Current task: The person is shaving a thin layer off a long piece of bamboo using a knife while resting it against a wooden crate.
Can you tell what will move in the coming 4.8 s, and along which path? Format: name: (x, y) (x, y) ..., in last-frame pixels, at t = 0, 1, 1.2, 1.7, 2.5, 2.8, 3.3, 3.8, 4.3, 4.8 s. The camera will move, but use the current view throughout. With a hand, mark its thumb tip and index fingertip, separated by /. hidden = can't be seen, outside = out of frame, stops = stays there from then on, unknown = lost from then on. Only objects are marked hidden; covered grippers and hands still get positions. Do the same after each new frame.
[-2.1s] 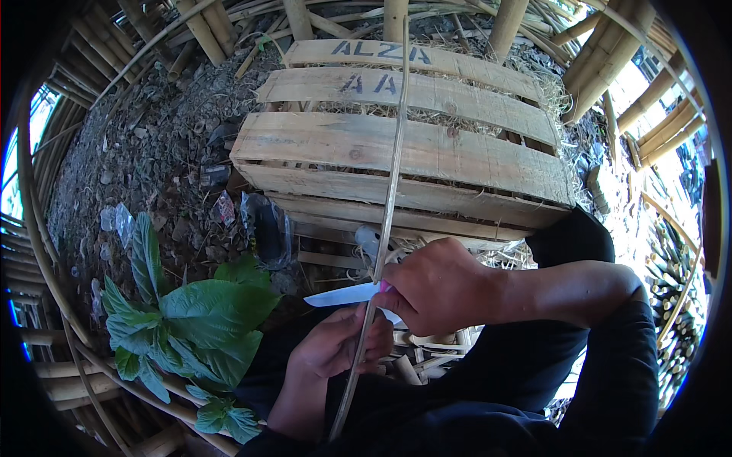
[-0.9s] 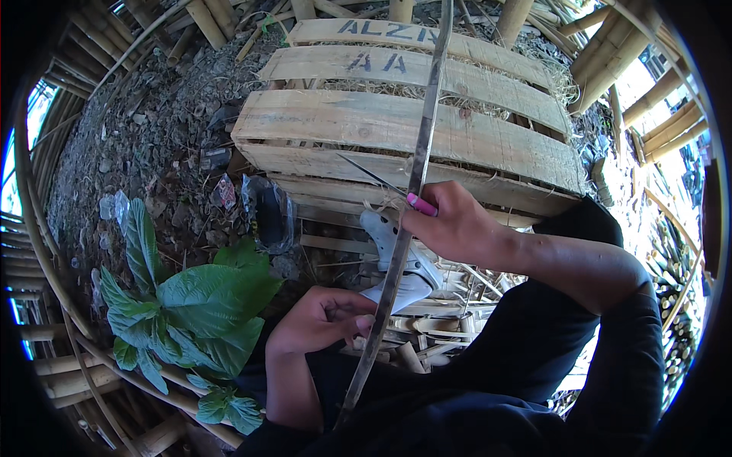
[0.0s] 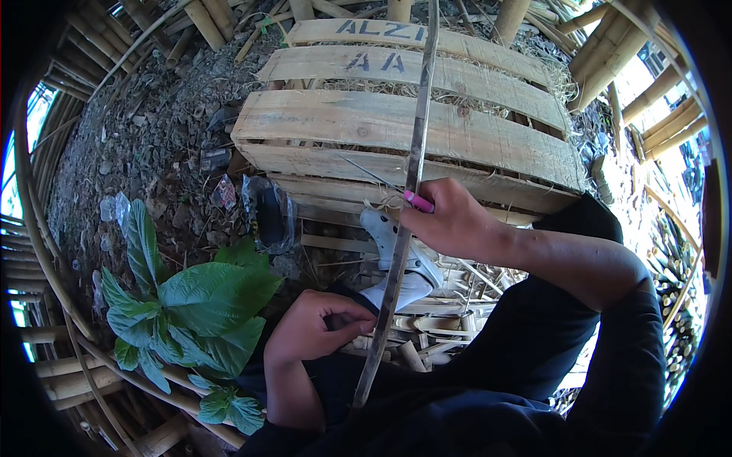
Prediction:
long thin bamboo strip: (411, 194) (416, 195) (415, 195) (411, 198) (389, 201) (376, 206) (374, 204) (363, 207) stops
knife with pink handle: (396, 190) (395, 193) (394, 192) (388, 211) (367, 245) (373, 258) (372, 249) (359, 259) (358, 246) (355, 242)
left hand: (367, 326)/(371, 319) (372, 324)/(376, 314) (372, 320)/(377, 311) (344, 256)/(345, 258) (366, 268)/(391, 292) (355, 272)/(383, 283) (356, 272)/(371, 293) (347, 278)/(365, 300) stops
right hand: (405, 215)/(427, 228) (406, 213)/(430, 223) (408, 212)/(429, 225) (404, 228)/(427, 233) (379, 260)/(406, 253) (394, 245)/(422, 245) (402, 228)/(424, 238) (377, 245)/(410, 256) (376, 236)/(404, 247) (379, 231)/(407, 240)

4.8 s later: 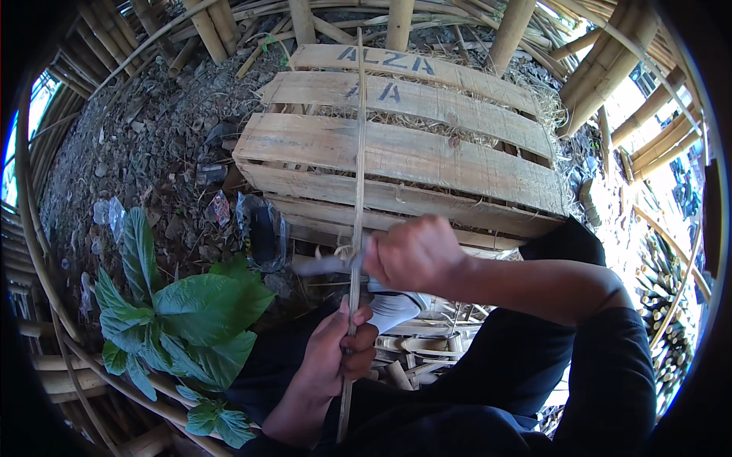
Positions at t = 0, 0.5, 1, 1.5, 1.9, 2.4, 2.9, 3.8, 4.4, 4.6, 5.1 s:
long thin bamboo strip: (358, 228) (360, 230) (363, 232) (368, 238) (368, 238) (378, 239) stops
knife with pink handle: (348, 263) (352, 245) (361, 222) (383, 178) (378, 188) (379, 225) (365, 266) (358, 286) (359, 286) (364, 241) (396, 180)
left hand: (341, 300)/(358, 324) (342, 302)/(359, 324) (343, 305)/(359, 328) (347, 313)/(363, 337) (349, 312)/(363, 334) (353, 313)/(368, 338) (354, 318)/(368, 343) (352, 317)/(363, 342) unknown
right hand: (371, 253)/(398, 262) (372, 245)/(399, 255) (376, 226)/(402, 240) (400, 201)/(416, 207) (390, 202)/(417, 220) (397, 215)/(428, 225) (399, 225)/(428, 234) (392, 255)/(421, 265) (383, 253)/(417, 263) (389, 229)/(421, 246) (408, 198)/(427, 205)

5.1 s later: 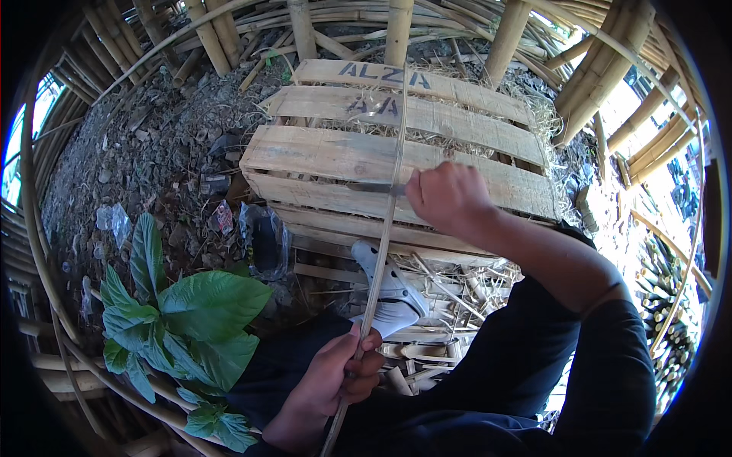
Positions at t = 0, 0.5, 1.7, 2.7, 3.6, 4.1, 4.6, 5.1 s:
long thin bamboo strip: (374, 247) (379, 246) (369, 229) (360, 238) (361, 240) (360, 241) (354, 240) (365, 240)
knife with pink handle: (392, 190) (378, 242) (356, 299) (359, 253) (353, 272) (349, 279) (349, 281) (357, 230)
right hand: (404, 206)/(422, 213) (399, 218)/(426, 229) (369, 314)/(398, 294) (379, 249)/(410, 266) (369, 267)/(399, 276) (367, 254)/(398, 265) (378, 237)/(407, 252) (369, 246)/(404, 253)

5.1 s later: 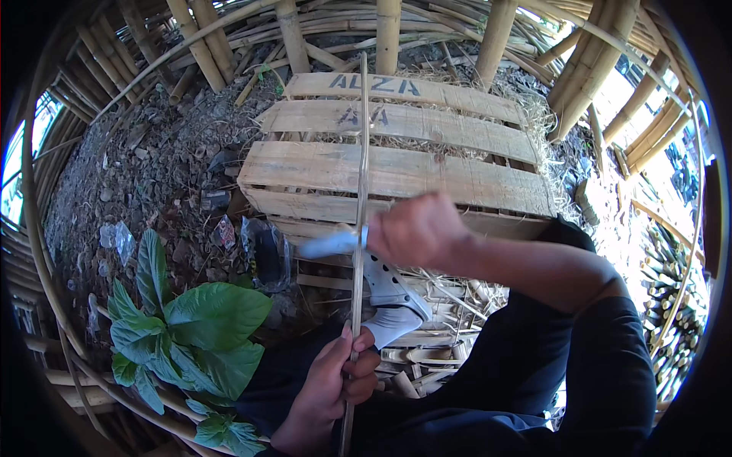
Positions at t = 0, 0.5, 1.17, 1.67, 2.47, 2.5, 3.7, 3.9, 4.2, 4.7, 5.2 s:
long thin bamboo strip: (359, 249) (357, 247) (381, 251) (387, 241) (381, 251) (381, 251) (362, 264) (354, 274) (354, 275) (364, 272) (377, 246)
knife with pink handle: (351, 240) (362, 197) (382, 186) (401, 182) (375, 222) (372, 205) (368, 286) (365, 283) (356, 311) (356, 315) (378, 230)
left hand: (345, 327)/(356, 350) (346, 328)/(355, 351) (360, 337)/(371, 360) (372, 335)/(381, 356) unknown
right hand: (364, 255)/(399, 259) (382, 194)/(411, 203) (392, 169)/(423, 183) (413, 174)/(435, 179) (398, 227)/(412, 223) (395, 209)/(409, 206) (381, 268)/(417, 271) (378, 269)/(411, 274) (372, 285)/(403, 287) (367, 298)/(399, 294) (370, 243)/(400, 252)

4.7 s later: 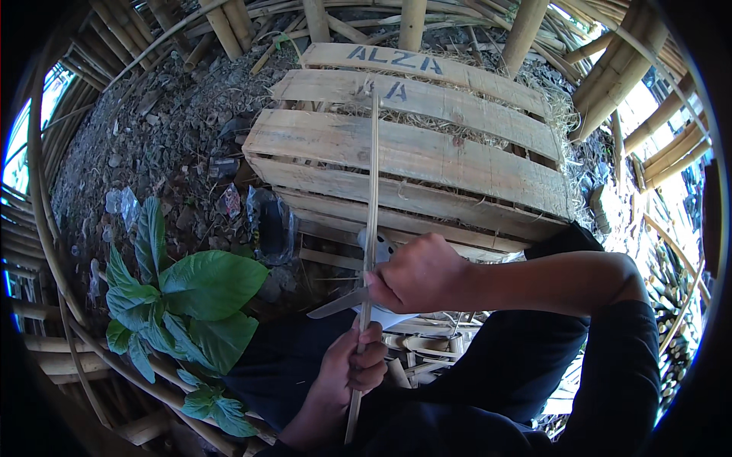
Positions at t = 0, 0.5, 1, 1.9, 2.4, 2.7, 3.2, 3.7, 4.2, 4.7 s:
long thin bamboo strip: (371, 254) (387, 228) (391, 230) (380, 237) (378, 237) (380, 236) (386, 237) (392, 237) (390, 236) hidden
knife with pink handle: (357, 298) (390, 210) (382, 237) (372, 259) (392, 203) (391, 199) (383, 238) (403, 194) (387, 264) (410, 176)
left hand: (351, 321)/(360, 340) (360, 322)/(379, 348) (359, 316)/(375, 343) (355, 327)/(361, 350) stops
right hand: (371, 282)/(404, 281) (380, 223)/(411, 237) (403, 226)/(432, 230) (394, 250)/(427, 260) (407, 203)/(435, 220) (400, 217)/(431, 226) (408, 203)/(440, 211) (415, 193)/(444, 209) (413, 229)/(443, 236) (423, 175)/(449, 191)

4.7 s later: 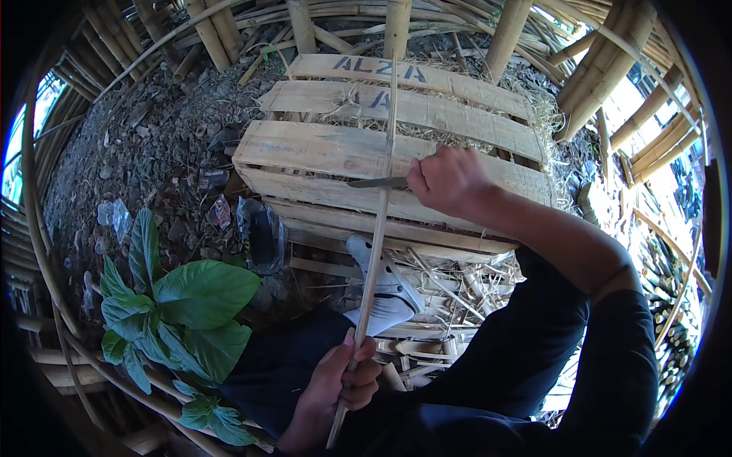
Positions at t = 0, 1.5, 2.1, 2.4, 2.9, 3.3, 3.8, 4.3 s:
long thin bamboo strip: hidden (377, 247) (373, 242) (367, 241) (343, 249) (348, 250) stops
knife with pink handle: (392, 183) (401, 164) (366, 247) (351, 291) (357, 246) (350, 248) stops
right hand: (404, 182)/(430, 196) (411, 169)/(441, 186) (359, 266)/(393, 259) (356, 301)/(392, 289) (371, 241)/(401, 255) (367, 242)/(400, 257) (363, 247)/(395, 252) (365, 241)/(397, 253)

